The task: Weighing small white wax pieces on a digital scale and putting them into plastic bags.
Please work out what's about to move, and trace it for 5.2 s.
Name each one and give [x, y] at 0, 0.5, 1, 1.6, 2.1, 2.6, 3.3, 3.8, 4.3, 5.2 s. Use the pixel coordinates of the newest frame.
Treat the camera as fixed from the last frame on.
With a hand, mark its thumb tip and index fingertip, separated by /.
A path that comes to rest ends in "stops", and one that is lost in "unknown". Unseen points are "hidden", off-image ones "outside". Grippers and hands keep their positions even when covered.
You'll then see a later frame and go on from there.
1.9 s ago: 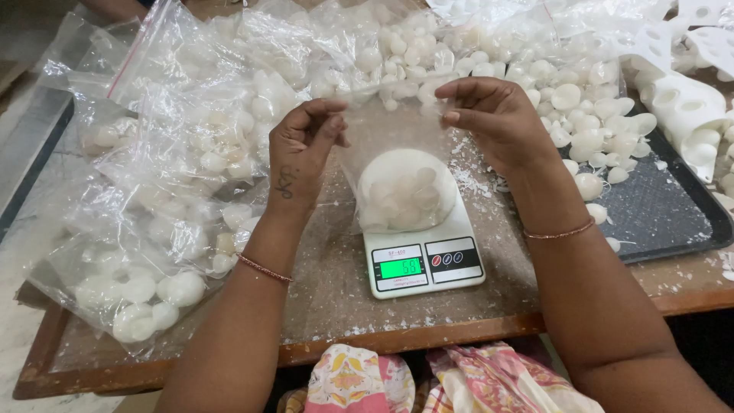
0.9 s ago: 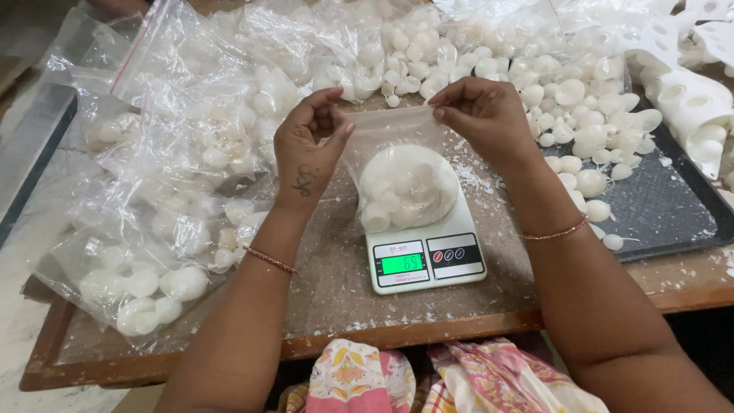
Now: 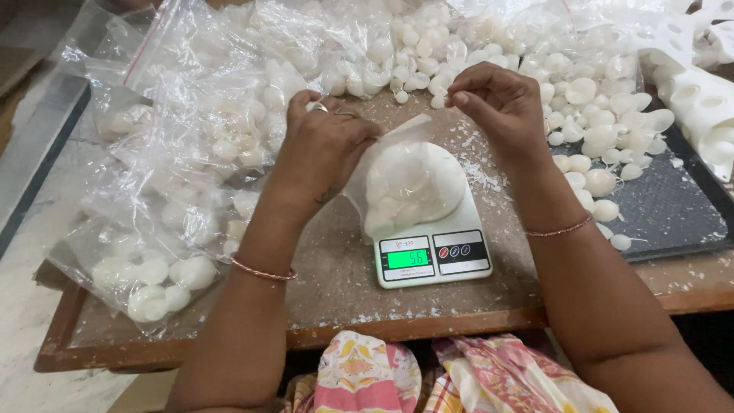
clear plastic bag filled with wax pieces: [396, 184] [241, 181] stops
empty clear zip bag: hidden hidden hidden hidden hidden hidden hidden outside [285, 288] [385, 127]
left hand: [378, 140]/[378, 137] [198, 159]/[214, 152] [236, 173]/[235, 124] [150, 306]/[92, 265] outside outside [219, 412]/[205, 405] outside [224, 255]/[231, 252] [337, 111]/[342, 114]
right hand: [455, 97]/[455, 93] [451, 100]/[450, 95] [434, 111]/[433, 106] [425, 122]/[421, 120] [358, 297]/[333, 281] [339, 309]/[311, 295] [342, 321]/[318, 298] [339, 328]/[319, 307] [370, 293]/[321, 240] [417, 132]/[423, 139]

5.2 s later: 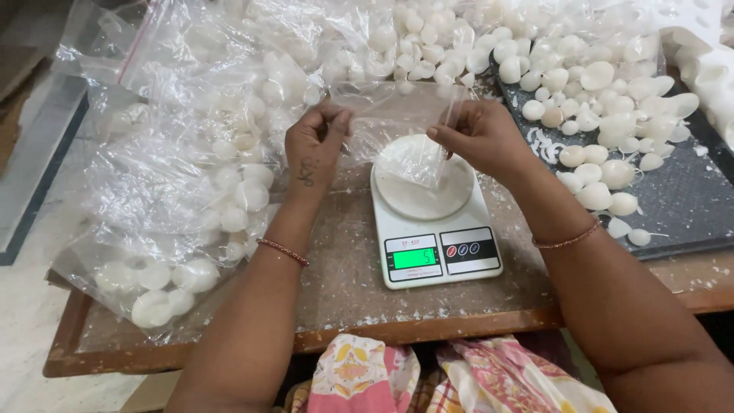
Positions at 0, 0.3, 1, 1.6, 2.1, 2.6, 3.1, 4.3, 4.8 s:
empty clear zip bag: [398, 128] [413, 139] [388, 142] [375, 139] [379, 126] [370, 130] [352, 118] stops
round white wax piece: hidden hidden hidden hidden hidden hidden hidden [474, 97] [448, 185]
round beige wax piece: hidden hidden hidden hidden hidden hidden hidden [486, 116] [467, 126]
left hand: [347, 114]/[352, 117] [370, 131]/[370, 127] [325, 111]/[338, 117] [362, 125]/[329, 98] [411, 143]/[401, 144] [367, 121]/[356, 115] [355, 130]/[359, 121] [361, 134]/[364, 130] [362, 137]/[365, 133]
right hand: [431, 132]/[438, 140] [438, 117]/[438, 123] [421, 156]/[423, 133] [419, 145]/[426, 151] [407, 161]/[412, 159] [439, 113]/[448, 119] [541, 124]/[534, 101] [482, 90]/[475, 94] [442, 152]/[444, 146]

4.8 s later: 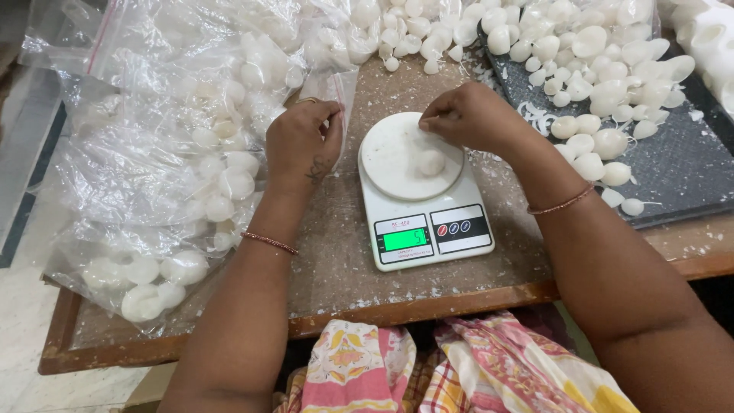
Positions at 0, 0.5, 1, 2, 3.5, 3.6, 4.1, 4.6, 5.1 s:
round white wax piece: [430, 162] [463, 279] [463, 279] [463, 279] [466, 277] [469, 284] [474, 281] [414, 132] [395, 138]
round beige wax piece: [450, 99] [430, 111] [411, 123] [424, 135] [386, 160] stops
right hand: [424, 127]/[427, 121] [426, 109]/[442, 117] [405, 138]/[390, 125] [419, 151]/[394, 126] [448, 275]/[417, 254] [452, 294]/[426, 272] [483, 297]/[466, 282] [417, 140]/[403, 119] [535, 65]/[545, 40]

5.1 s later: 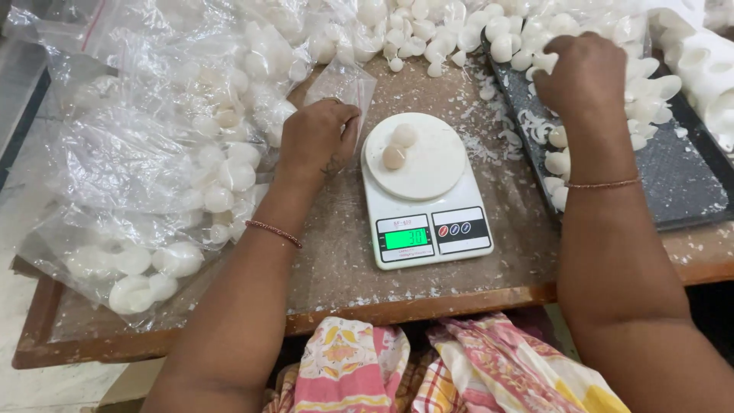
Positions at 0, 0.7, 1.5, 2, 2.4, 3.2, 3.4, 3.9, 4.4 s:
large oval white wax piece: hidden [554, 92] [535, 31] [480, 75] [439, 131] stops
round white wax piece: hidden hidden hidden hidden hidden [529, 94] [513, 83] [423, 156] [420, 158]
right hand: [538, 75]/[549, 52] [560, 108]/[552, 87] [541, 28]/[532, 16] [490, 70]/[484, 52] [432, 141]/[438, 121] [528, 106]/[541, 86] [516, 90]/[516, 72] [427, 166]/[416, 149] [570, 121]/[587, 104]

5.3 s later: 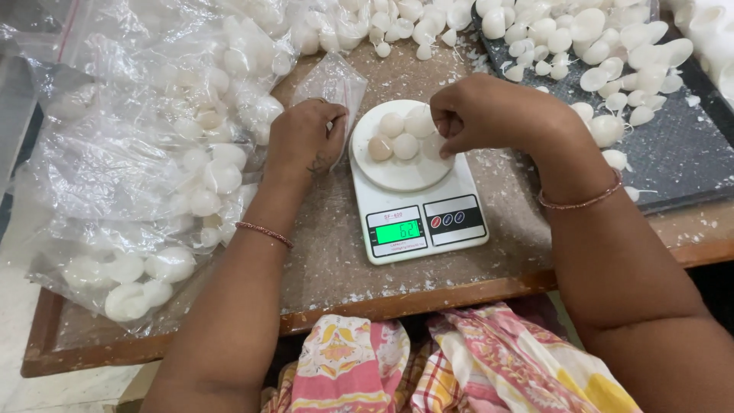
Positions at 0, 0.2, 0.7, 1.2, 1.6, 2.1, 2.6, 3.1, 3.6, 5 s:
round beige wax piece: hidden hidden hidden [490, 90] [448, 130] [443, 136] stops
right hand: [443, 155]/[454, 137] [454, 143]/[469, 129] [555, 128]/[559, 103] [497, 100]/[494, 69] [457, 144]/[452, 118] [466, 112]/[454, 95] [550, 72]/[531, 51] [561, 66]/[542, 57] [509, 62]/[497, 48] [547, 101]/[551, 78]

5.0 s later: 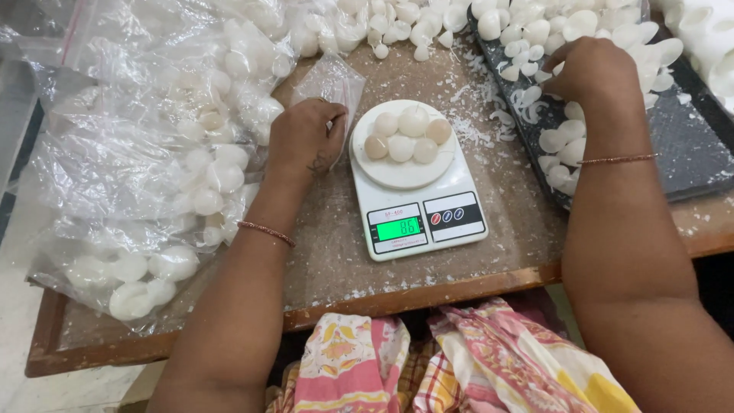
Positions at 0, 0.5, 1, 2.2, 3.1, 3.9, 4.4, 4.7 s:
bunch of small white wax pieces: [544, 77] [509, 41] [410, 110] [407, 128] stops
small white wax piece: hidden hidden hidden hidden [544, 54] [442, 100] [439, 111] [433, 113]
right hand: [546, 94]/[550, 71] [505, 45]/[514, 32] [421, 110]/[416, 94] [573, 26]/[570, 19] [554, 69]/[540, 62] [448, 103]/[445, 92] [450, 110]/[440, 100] [452, 97]/[447, 86]

